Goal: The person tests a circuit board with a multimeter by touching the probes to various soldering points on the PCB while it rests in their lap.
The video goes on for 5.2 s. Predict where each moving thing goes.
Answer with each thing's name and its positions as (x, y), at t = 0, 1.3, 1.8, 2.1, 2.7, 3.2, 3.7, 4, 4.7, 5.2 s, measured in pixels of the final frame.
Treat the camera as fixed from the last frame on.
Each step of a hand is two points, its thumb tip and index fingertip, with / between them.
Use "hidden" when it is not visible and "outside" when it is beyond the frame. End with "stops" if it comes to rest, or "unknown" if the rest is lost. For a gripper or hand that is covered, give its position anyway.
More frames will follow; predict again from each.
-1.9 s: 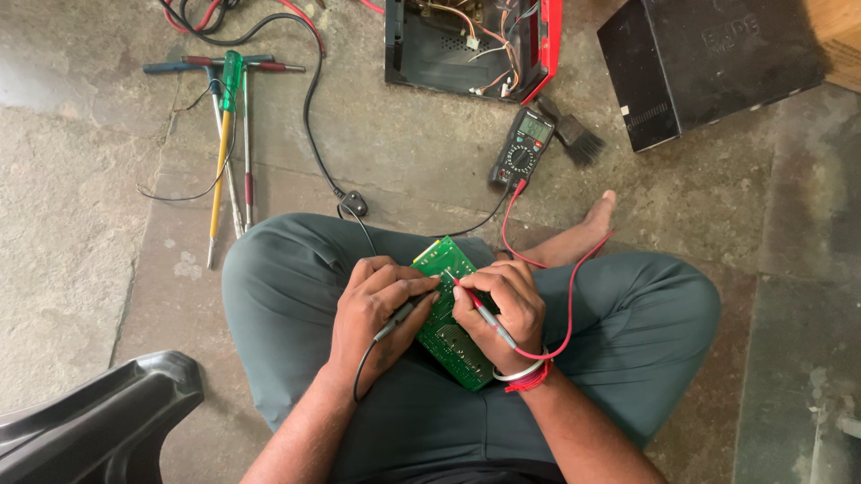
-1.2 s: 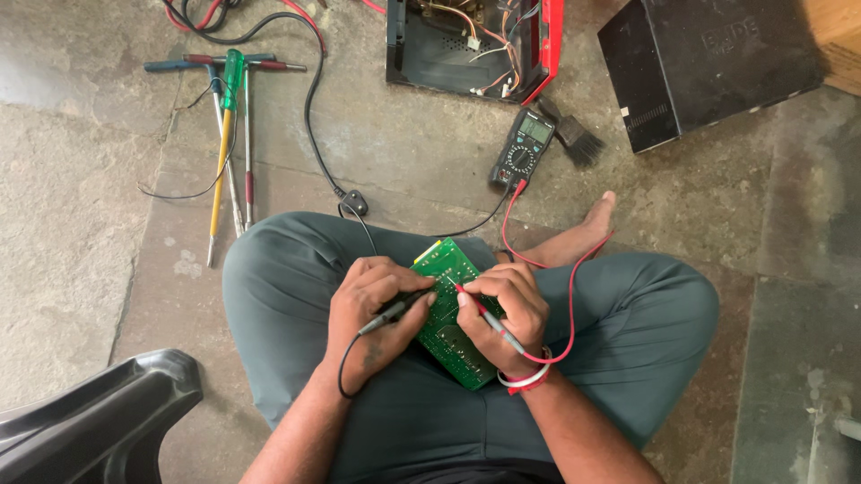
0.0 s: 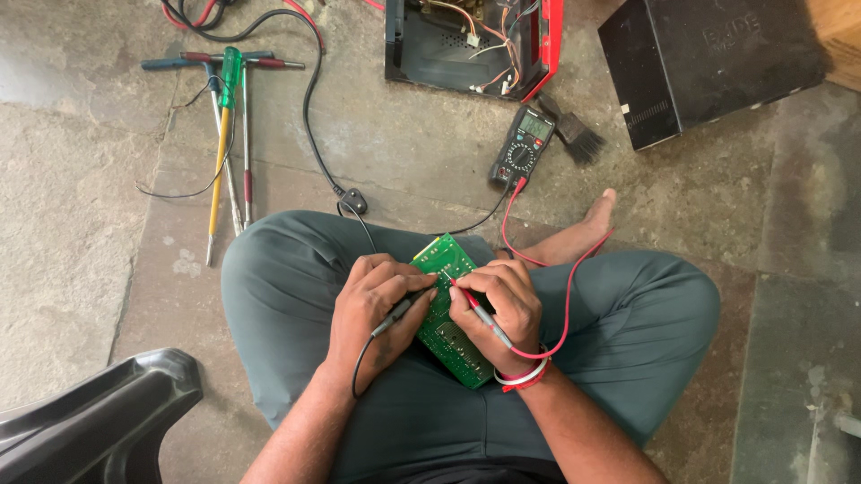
red multimeter probe: (476, 308) (475, 307) (475, 305) (477, 306) (485, 311) (486, 286) stops
black multimeter probe: (401, 309) (391, 302) (400, 306) (402, 306) (409, 301) (403, 287) stops
left hand: (429, 297)/(428, 279) (422, 294)/(423, 279) (429, 295)/(429, 277) (429, 295)/(431, 276) (434, 300)/(435, 283) (431, 278)/(431, 260) stops
right hand: (454, 288)/(463, 281) (453, 289)/(462, 282) (454, 286)/(460, 280) (454, 284)/(461, 278) (464, 287)/(472, 283) (464, 265)/(473, 258) (462, 265)/(469, 260) stops

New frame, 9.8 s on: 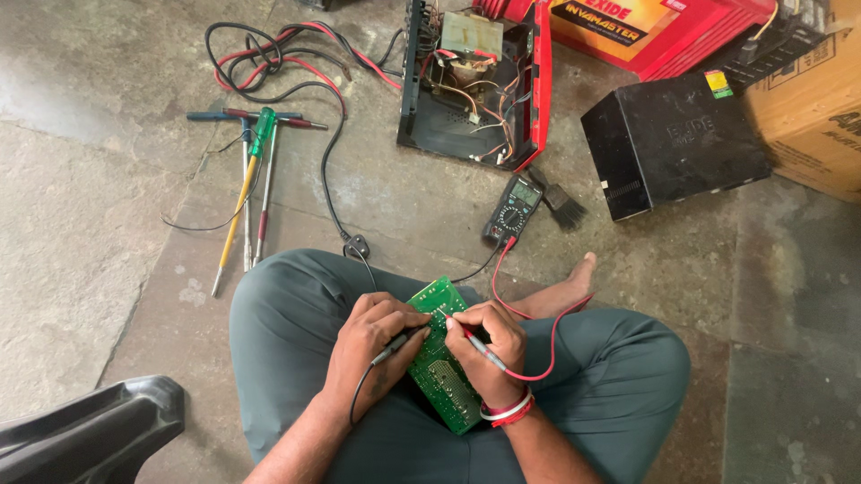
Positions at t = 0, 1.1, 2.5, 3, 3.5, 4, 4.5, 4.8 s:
red multimeter probe: (474, 340) (472, 340) (472, 347) (492, 342) stops
right hand: (452, 320)/(460, 319) (451, 321)/(460, 318) (451, 322)/(461, 318) (470, 323)/(476, 321) stops

